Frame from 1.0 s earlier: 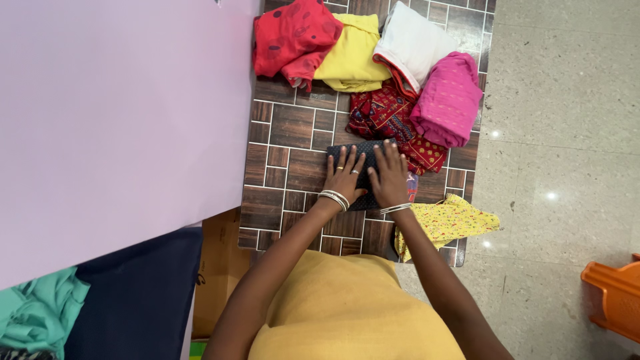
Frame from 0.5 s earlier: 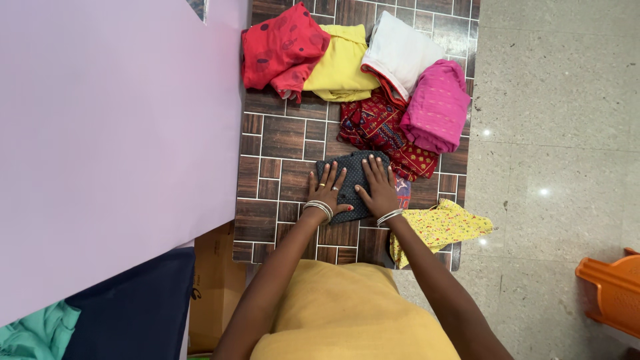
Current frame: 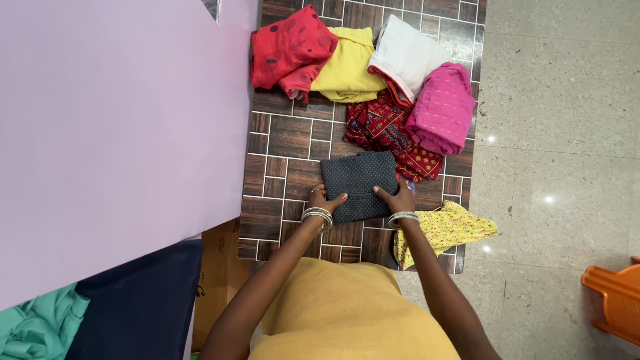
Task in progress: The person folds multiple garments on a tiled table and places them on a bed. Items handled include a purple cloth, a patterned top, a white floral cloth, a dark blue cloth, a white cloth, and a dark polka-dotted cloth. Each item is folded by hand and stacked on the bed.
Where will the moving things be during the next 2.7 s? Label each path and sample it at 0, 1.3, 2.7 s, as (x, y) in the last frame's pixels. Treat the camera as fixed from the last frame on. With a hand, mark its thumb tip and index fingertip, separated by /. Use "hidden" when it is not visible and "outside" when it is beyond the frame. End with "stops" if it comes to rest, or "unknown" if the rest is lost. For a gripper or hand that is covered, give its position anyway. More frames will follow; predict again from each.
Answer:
dark polka-dotted cloth: (359, 186) (319, 242) outside
left hand: (345, 196)/(320, 185) (276, 270)/(284, 233) outside
right hand: (375, 190)/(391, 185) (377, 238)/(358, 222) outside

